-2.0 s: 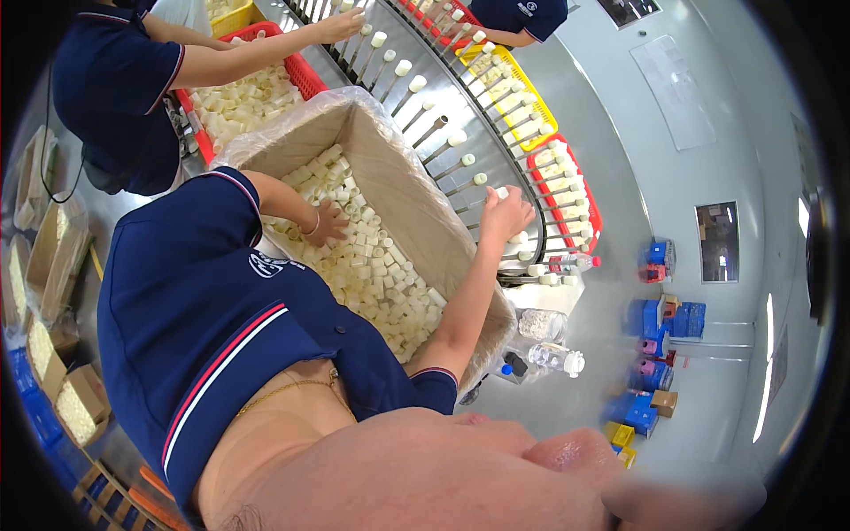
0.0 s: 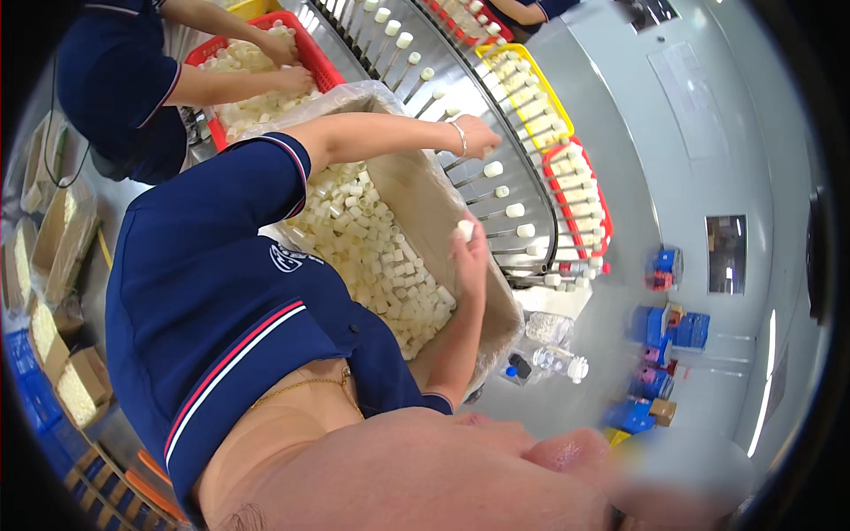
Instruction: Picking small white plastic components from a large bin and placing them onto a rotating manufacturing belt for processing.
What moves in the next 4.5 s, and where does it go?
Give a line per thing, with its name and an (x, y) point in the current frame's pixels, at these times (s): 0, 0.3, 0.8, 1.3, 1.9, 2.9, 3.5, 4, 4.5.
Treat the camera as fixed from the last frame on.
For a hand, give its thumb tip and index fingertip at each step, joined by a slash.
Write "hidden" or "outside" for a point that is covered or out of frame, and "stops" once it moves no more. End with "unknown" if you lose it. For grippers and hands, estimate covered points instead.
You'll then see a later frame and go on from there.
small white plastic cap: (464, 230) (519, 220) (547, 243) (530, 240) (548, 279) (556, 281) hidden hidden hidden
small white plastic cap: hidden (497, 176) (393, 217) (393, 229) (391, 231) (430, 196) (483, 153) (516, 203) (543, 253)
small white plastic cap: hidden hidden hidden hidden hidden hidden hidden (412, 266) (515, 271)
left hand: (482, 156)/(490, 145) (486, 184)/(492, 171) (391, 235)/(397, 230) (393, 240)/(405, 237) (390, 245)/(397, 238) (424, 210)/(439, 202) (477, 158)/(493, 149) (502, 206)/(512, 200) (531, 250)/(540, 238)
right hand: (452, 231)/(456, 222) (516, 219)/(528, 217) (538, 239)/(549, 245) (528, 239)/(541, 237) (543, 270)/(551, 271) (550, 272)/(563, 284) (381, 293)/(385, 280) (405, 266)/(408, 262) (510, 266)/(515, 260)

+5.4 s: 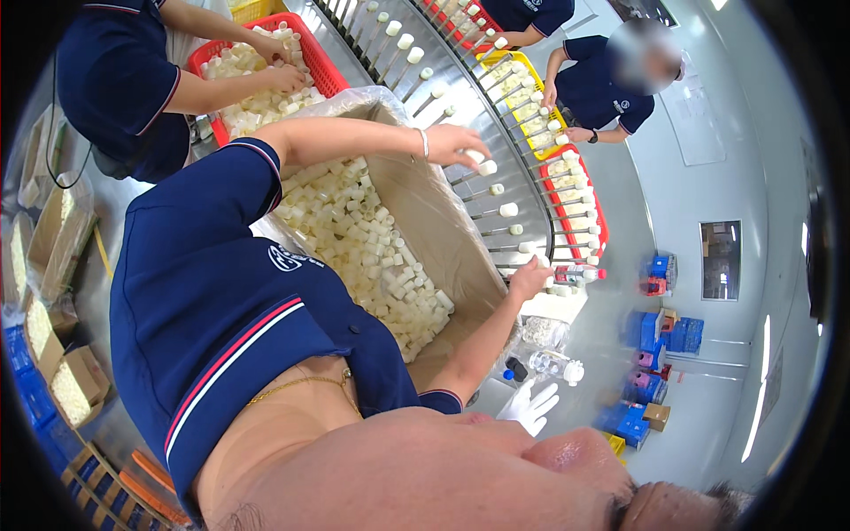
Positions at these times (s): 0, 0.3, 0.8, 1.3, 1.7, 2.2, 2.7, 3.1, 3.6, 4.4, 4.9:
small white plastic cap: (474, 157) (489, 170) hidden hidden hidden hidden hidden hidden hidden hidden hidden
small white plastic cap: (542, 262) (548, 283) hidden hidden hidden hidden hidden hidden hidden hidden hidden
small white plastic cap: hidden hidden hidden hidden (434, 281) (514, 226) (511, 199) hidden hidden hidden hidden
small white plastic cap: hidden hidden hidden hidden hidden (404, 222) (423, 209) (444, 111) hidden hidden hidden
small white plastic cap: hidden hidden hidden hidden hidden hidden hidden hidden hidden (433, 258) (488, 164)
left hand: (474, 172)/(493, 152) (488, 177)/(495, 160) (476, 252)/(502, 254) (340, 248)/(352, 242) (369, 258)/(375, 249) (403, 225)/(405, 236) (422, 227)/(433, 220) (444, 124)/(449, 105) (449, 124)/(453, 109) (359, 257)/(378, 256) (342, 261)/(353, 258)
right hand: (536, 257)/(543, 269) (537, 280)/(546, 289) (401, 292)/(410, 274) (395, 326)/(397, 319) (427, 278)/(430, 275) (516, 224)/(510, 217) (503, 195)/(517, 197) (432, 254)/(438, 238) (396, 310)/(399, 297) (427, 261)/(434, 252) (482, 161)/(496, 161)

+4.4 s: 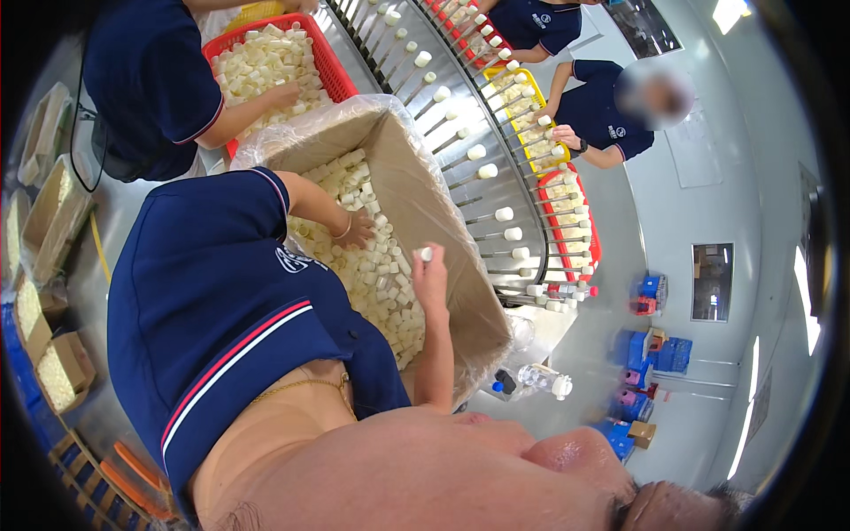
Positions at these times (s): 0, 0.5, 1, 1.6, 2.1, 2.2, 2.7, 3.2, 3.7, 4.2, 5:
small white plastic cap: (425, 254) (487, 165) hidden hidden hidden hidden hidden hidden hidden hidden hidden
small white plastic cap: hidden hidden hidden (428, 198) (462, 133) (466, 140) hidden hidden hidden hidden hidden
small white plastic cap: hidden hidden hidden hidden hidden (389, 273) (493, 231) (502, 180) hidden hidden hidden
left hand: (351, 247)/(370, 248) (333, 250)/(344, 248) (343, 253)/(357, 252) (420, 209)/(444, 201) (461, 132)/(481, 117) (470, 141)/(488, 128) (467, 202)/(491, 197) (339, 250)/(358, 248) (346, 243)/(351, 236) (438, 205)/(448, 190) (495, 205)/(501, 198)
right hand: (419, 257)/(426, 248) (482, 161)/(496, 163) (496, 200)/(516, 203) (382, 297)/(389, 280) (375, 292)/(380, 277) (383, 278)/(390, 264) (490, 226)/(502, 222) (493, 177)/(507, 178) (448, 230)/(459, 217) (383, 307)/(389, 292) (422, 262)/(423, 255)

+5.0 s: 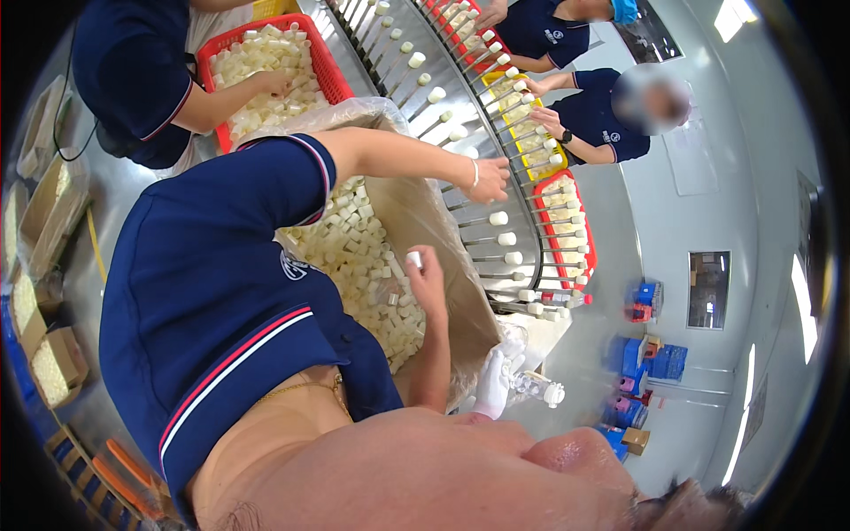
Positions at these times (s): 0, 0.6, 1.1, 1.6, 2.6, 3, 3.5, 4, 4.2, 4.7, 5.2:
small white plastic cap: (414, 260) (492, 186) hidden hidden hidden hidden hidden hidden hidden hidden hidden
white rubber finger cots: hidden hidden hidden hidden hidden hidden hidden (508, 321) (417, 286) (404, 267) (396, 269)
left hand: (486, 204)/(493, 197) (430, 246)/(453, 248) (319, 251)/(338, 244) (322, 242)/(330, 240) (317, 260)/(330, 254) (320, 266)/(333, 261) (341, 272)/(354, 264) (395, 284)/(411, 276) (416, 281)/(424, 271) (405, 262)/(414, 266) (401, 262)/(393, 258)
right hand: (409, 260)/(410, 254) (489, 187)/(500, 182) (481, 195)/(495, 194) (381, 300)/(387, 282) (509, 336)/(507, 339) (489, 341)/(491, 336) (505, 342)/(506, 335) (521, 311)/(523, 305) (432, 279)/(430, 277) (421, 264)/(404, 261) (416, 258)/(397, 262)

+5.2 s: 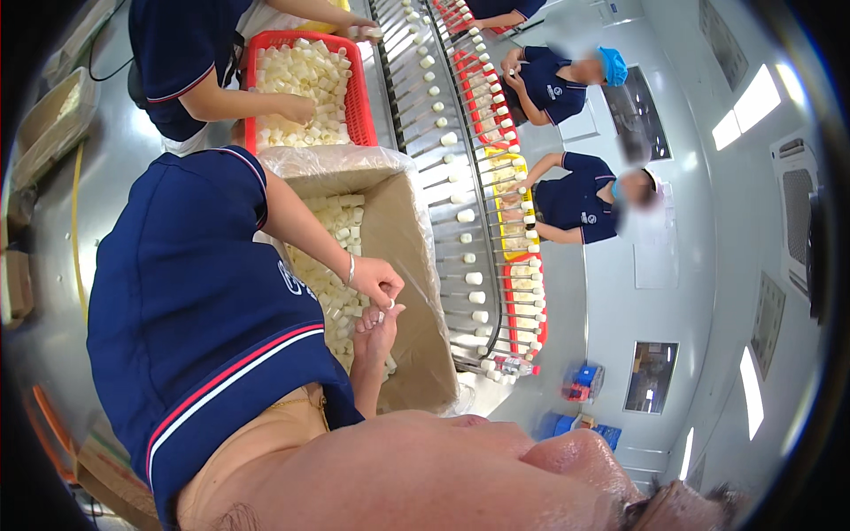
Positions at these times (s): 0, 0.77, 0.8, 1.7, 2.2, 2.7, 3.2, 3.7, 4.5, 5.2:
left hand: (388, 307)/(381, 301) (384, 302)/(385, 301) (383, 303)/(385, 301) (387, 307)/(394, 308) (381, 307)/(379, 302) (385, 305)/(380, 294) (386, 303)/(380, 293) (411, 287)/(404, 285) (393, 293)/(390, 298) (399, 301)/(382, 315)
right hand: (401, 306)/(382, 306) (390, 303)/(376, 299) (389, 303)/(377, 299) (404, 309)/(381, 313) (396, 306)/(378, 313) (391, 299)/(371, 306) (388, 297)/(372, 306) (414, 309)/(411, 301) (387, 298)/(390, 308) (400, 303)/(395, 297)

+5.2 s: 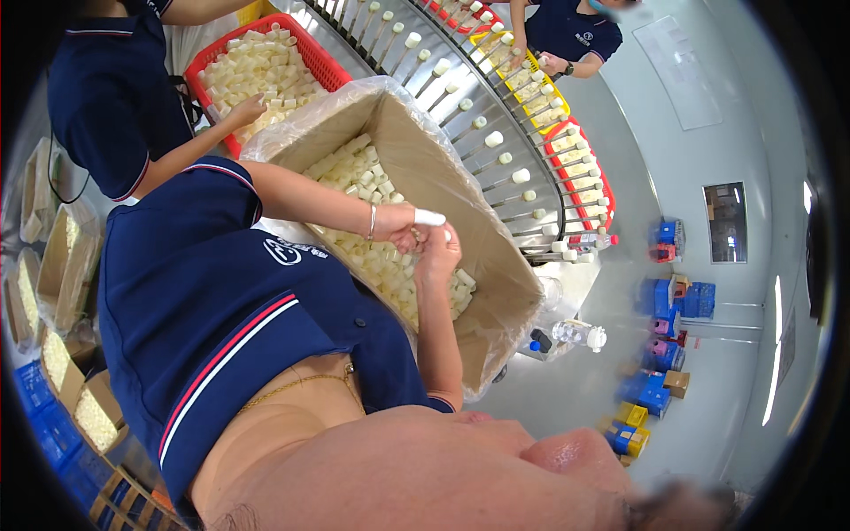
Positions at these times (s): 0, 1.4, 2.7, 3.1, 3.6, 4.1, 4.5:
left hand: (438, 217)/(428, 238) (436, 208)/(442, 201) (421, 232)/(432, 220) (436, 227)/(444, 225) (436, 235)/(447, 236) (433, 219)/(442, 213) (422, 238)/(428, 232)
right hand: (441, 219)/(435, 215) (493, 233)/(449, 201) (450, 223)/(414, 212) (474, 233)/(431, 202) (469, 233)/(410, 213) (484, 229)/(433, 195) (485, 233)/(451, 203)

